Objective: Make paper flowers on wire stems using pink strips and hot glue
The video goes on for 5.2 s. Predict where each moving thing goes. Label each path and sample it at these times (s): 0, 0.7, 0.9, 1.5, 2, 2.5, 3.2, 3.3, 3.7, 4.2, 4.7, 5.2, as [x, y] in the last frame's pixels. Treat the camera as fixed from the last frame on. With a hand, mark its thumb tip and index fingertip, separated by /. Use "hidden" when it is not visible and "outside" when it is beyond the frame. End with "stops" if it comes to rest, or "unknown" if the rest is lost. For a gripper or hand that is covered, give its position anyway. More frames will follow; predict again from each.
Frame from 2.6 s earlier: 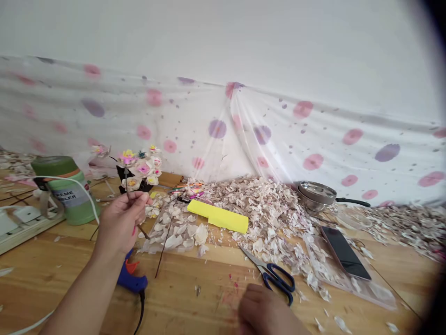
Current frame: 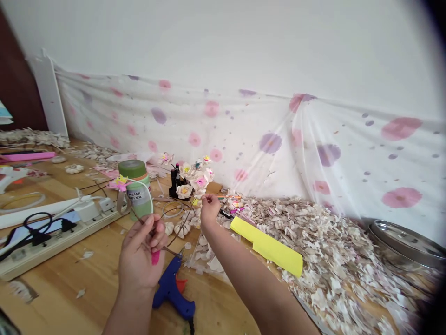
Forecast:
pink and yellow paper flower on wire stem: [135, 212] [175, 208] [201, 217] [229, 233] [212, 223] [182, 215] [181, 215] [182, 214] [181, 215] [184, 215] [208, 221] [225, 237]
small pink paper strip: [155, 257] [180, 258] hidden hidden hidden hidden hidden hidden hidden hidden hidden hidden
left hand: [158, 218]/[159, 217] [183, 217]/[190, 221] [204, 223]/[210, 229] [235, 245]/[231, 251] [219, 232]/[220, 232] [189, 219]/[197, 221] [189, 219]/[197, 222] [189, 219]/[197, 222] [189, 219]/[197, 222] [191, 219]/[199, 223] [218, 229]/[217, 232] [240, 251]/[233, 250]
right hand: [202, 193]/[204, 192] [240, 231]/[240, 235] [260, 256]/[261, 263] [255, 278]/[248, 268] [246, 267]/[242, 271] [221, 239]/[223, 240] [228, 267]/[222, 272] [230, 263]/[224, 267] [210, 236]/[212, 233] [226, 252]/[214, 252] [233, 244]/[234, 248] [244, 247]/[242, 249]

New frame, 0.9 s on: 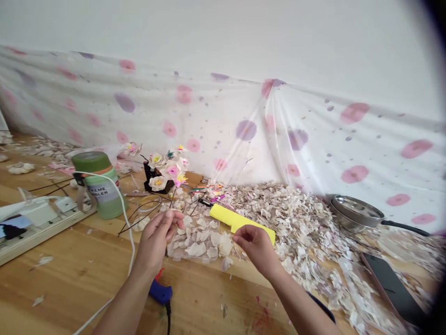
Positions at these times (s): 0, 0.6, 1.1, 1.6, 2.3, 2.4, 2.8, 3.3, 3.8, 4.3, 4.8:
pink and yellow paper flower on wire stem: [171, 204] [203, 218] [185, 209] [149, 204] [149, 204] [149, 203] [149, 204] [152, 204] [181, 208] [199, 221] [200, 220]
left hand: [173, 210]/[182, 215] [208, 228]/[206, 234] [191, 217]/[194, 218] [158, 207]/[169, 209] [157, 207]/[168, 210] [158, 207]/[169, 210] [158, 207]/[169, 210] [160, 206]/[170, 211] [190, 214]/[192, 218] [213, 232]/[208, 233] [213, 234]/[207, 235]
right hand: [234, 235]/[235, 241] [232, 256]/[225, 248] [223, 247]/[219, 251] [199, 226]/[202, 227] [206, 249]/[200, 255] [207, 246]/[202, 251] [190, 224]/[192, 221] [205, 237]/[193, 238] [208, 227]/[209, 231] [215, 228]/[216, 231] [214, 238]/[216, 231]

